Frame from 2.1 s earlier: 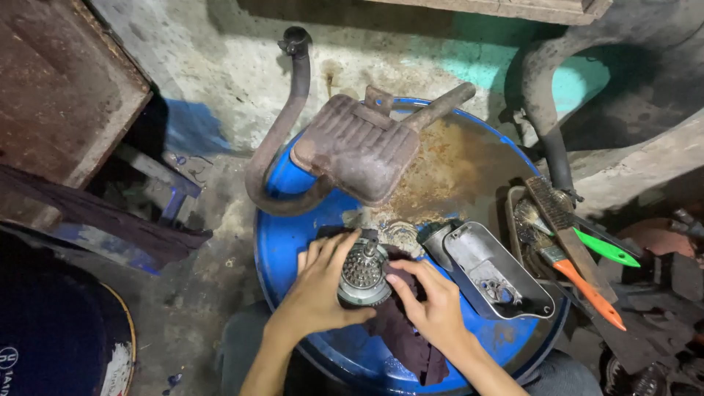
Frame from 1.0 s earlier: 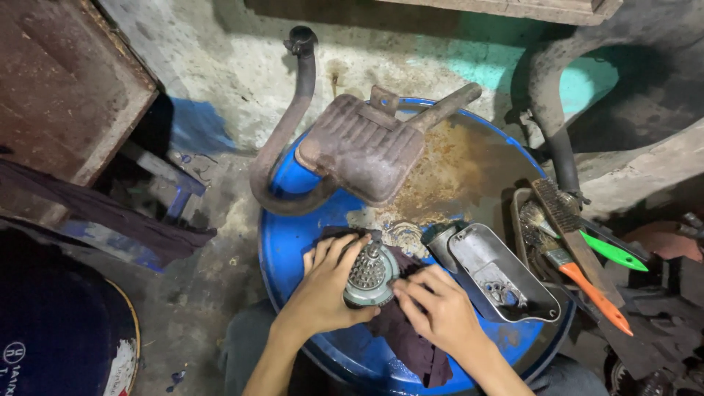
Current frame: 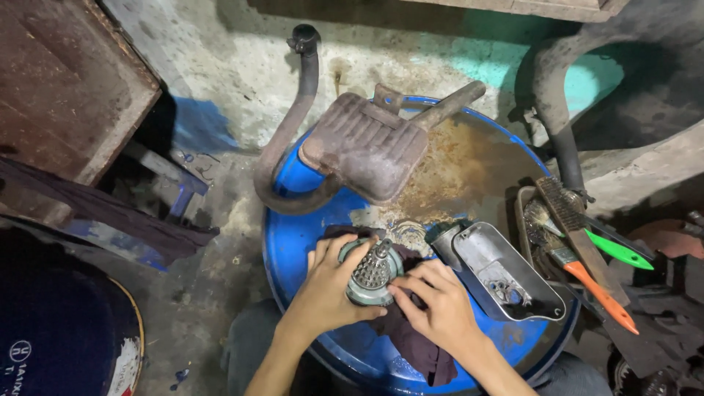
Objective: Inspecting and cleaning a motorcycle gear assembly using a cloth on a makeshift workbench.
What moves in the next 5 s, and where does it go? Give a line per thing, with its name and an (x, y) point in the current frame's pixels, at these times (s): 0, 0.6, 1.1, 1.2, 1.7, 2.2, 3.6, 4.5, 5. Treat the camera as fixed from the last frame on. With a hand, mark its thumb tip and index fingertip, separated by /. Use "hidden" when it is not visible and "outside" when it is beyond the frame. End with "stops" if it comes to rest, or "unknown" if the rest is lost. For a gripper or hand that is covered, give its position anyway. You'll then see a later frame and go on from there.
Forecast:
left hand: (389, 315)/(373, 242) (377, 314)/(373, 242) (382, 312)/(369, 246) (379, 311)/(369, 246) (373, 316)/(368, 251) (381, 319)/(370, 250) (392, 310)/(366, 246) (381, 311)/(364, 244) (383, 311)/(364, 246)
right hand: (391, 290)/(393, 284) (389, 296)/(392, 294) (373, 305)/(375, 300) (370, 304)/(372, 299) (387, 300)/(387, 297) (396, 287)/(397, 285) (411, 283)/(412, 279) (399, 301)/(409, 298) (397, 304)/(425, 307)

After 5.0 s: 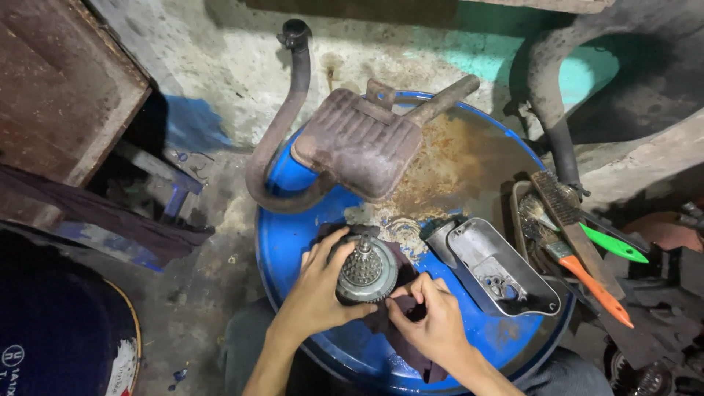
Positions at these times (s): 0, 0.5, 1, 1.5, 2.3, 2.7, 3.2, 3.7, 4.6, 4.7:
right hand: (391, 302)/(419, 305) (396, 298)/(415, 306) (387, 302)/(411, 317) (388, 304)/(412, 323) (386, 307)/(416, 328) (387, 305)/(416, 324) (384, 311)/(409, 326) (380, 309)/(404, 329) stops

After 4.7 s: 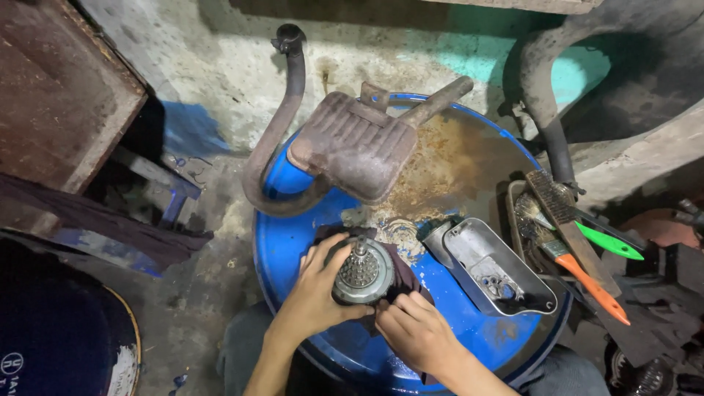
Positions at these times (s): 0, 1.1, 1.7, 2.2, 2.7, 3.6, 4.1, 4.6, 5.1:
left hand: (370, 312)/(354, 247) (374, 277)/(351, 251) (385, 305)/(347, 230) (370, 315)/(359, 234) (369, 272)/(354, 248) (364, 287)/(367, 257) (381, 289)/(378, 279) (371, 276)/(361, 274) (342, 268)/(343, 257)
right hand: (378, 312)/(396, 333) (405, 288)/(411, 275) (412, 290)/(416, 268) (412, 285)/(418, 271) (426, 315)/(426, 288) (393, 271)/(396, 255) (423, 266)/(431, 275) (399, 258)/(387, 250) (357, 265)/(363, 244)

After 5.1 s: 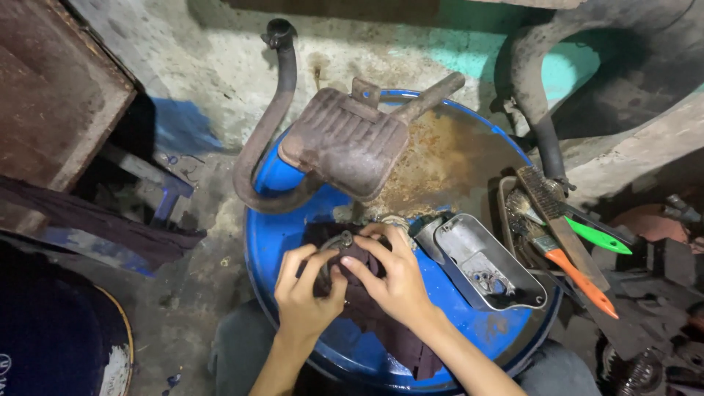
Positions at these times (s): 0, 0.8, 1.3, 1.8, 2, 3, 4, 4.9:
left hand: (332, 264)/(333, 253) (337, 260)/(336, 251) (338, 274)/(345, 273) (346, 265)/(344, 266) (348, 267)/(343, 268) (344, 262)/(342, 243) (350, 262)/(345, 246) (351, 261)/(345, 244)
right hand: (347, 261)/(354, 241) (350, 266)/(362, 251) (373, 267)/(374, 262) (372, 266)/(370, 269) (371, 266)/(372, 266) (358, 265)/(363, 262) (354, 265)/(363, 265) (359, 265)/(364, 258)

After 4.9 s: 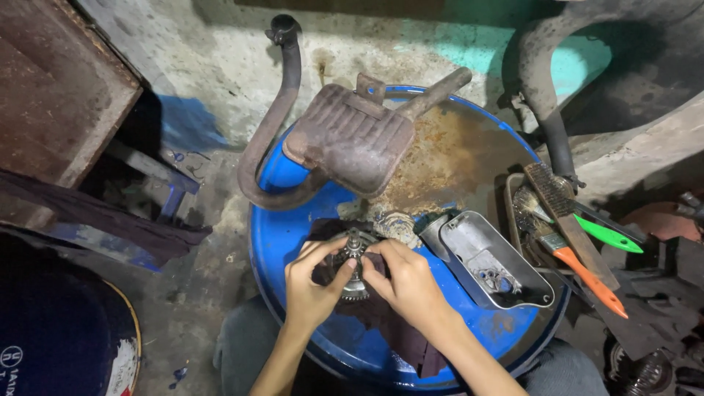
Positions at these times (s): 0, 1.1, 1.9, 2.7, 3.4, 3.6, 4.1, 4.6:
left hand: (354, 258)/(349, 241) (354, 258)/(349, 242) (354, 259)/(349, 242) (355, 260)/(351, 243) (356, 293)/(350, 235) (359, 292)/(351, 234) (358, 273)/(351, 238) (358, 271)/(349, 240)

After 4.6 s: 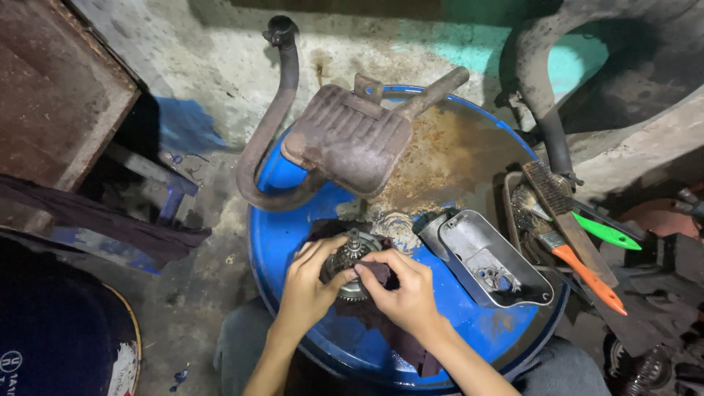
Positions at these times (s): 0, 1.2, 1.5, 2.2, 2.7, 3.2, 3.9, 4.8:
metal gear assembly: (353, 266) (352, 265) (353, 266) (351, 261) (351, 261) (351, 261) (351, 270) (338, 267)
dark purple cloth: (391, 320) (390, 321) (390, 322) (400, 312) (390, 316) (394, 309) (391, 311) (385, 306)
left hand: (357, 271)/(348, 240) (362, 273)/(349, 246) (365, 273)/(347, 248) (371, 289)/(356, 257) (362, 277)/(359, 276) (361, 272)/(344, 249) (345, 238)/(349, 232) (353, 224)/(370, 234)
right hand: (361, 266)/(366, 263) (361, 266)/(368, 265) (364, 262)/(369, 259) (412, 245)/(408, 248) (374, 276)/(378, 267) (393, 251)/(396, 252) (354, 239)/(364, 229) (351, 247)/(374, 232)

